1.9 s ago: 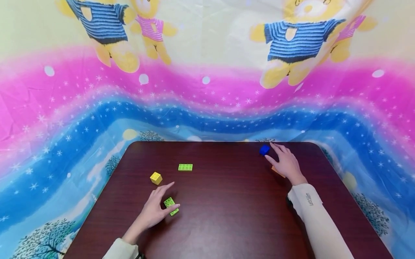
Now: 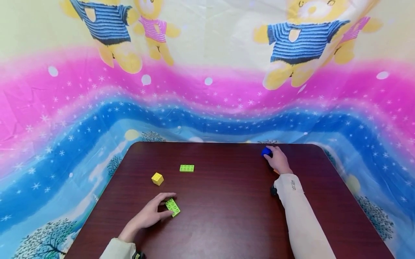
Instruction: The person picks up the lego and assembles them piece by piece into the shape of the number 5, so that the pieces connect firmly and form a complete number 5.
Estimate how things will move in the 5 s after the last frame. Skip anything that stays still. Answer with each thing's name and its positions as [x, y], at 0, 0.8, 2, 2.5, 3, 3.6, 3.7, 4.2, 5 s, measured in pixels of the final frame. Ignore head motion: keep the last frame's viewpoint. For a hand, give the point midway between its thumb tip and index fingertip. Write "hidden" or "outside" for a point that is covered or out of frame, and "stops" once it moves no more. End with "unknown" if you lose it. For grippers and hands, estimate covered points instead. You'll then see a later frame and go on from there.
lime green flat lego plate: [173, 207] [176, 207] [192, 201] [213, 200] [224, 204] [224, 207] stops
left hand: [176, 204] [176, 206] [191, 203] [212, 202] [223, 206] [223, 209] stops

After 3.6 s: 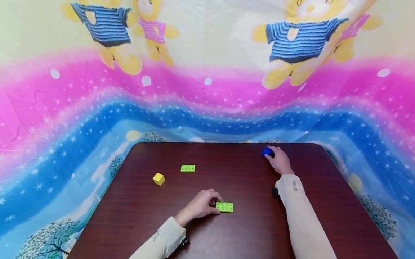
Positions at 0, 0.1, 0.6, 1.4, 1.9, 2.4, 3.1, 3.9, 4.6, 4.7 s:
blue square lego brick: [267, 152] [267, 152] [266, 153] [264, 156] [259, 158] [253, 162] [249, 171] [242, 181] [239, 188] [238, 190]
right hand: [269, 151] [269, 151] [269, 153] [268, 157] [262, 158] [255, 163] [250, 172] [244, 183] [240, 190] [238, 192]

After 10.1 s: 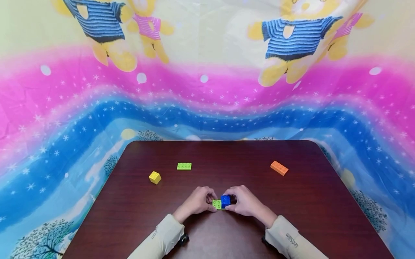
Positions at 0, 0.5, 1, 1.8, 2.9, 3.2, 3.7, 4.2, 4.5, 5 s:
right hand: [226, 205] [226, 205] [226, 205] [226, 205] [226, 207] [227, 207] [238, 198] [264, 176] [276, 168] [287, 167]

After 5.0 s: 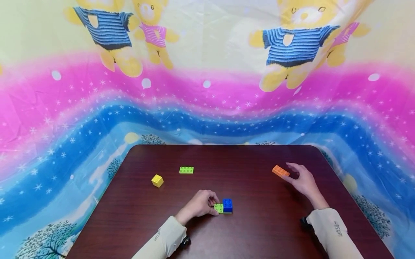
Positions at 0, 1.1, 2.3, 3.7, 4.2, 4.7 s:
orange long lego brick: [281, 172] [281, 172] [272, 170] [237, 187] [227, 195] [224, 198]
right hand: [288, 170] [288, 176] [280, 171] [244, 189] [234, 196] [230, 200]

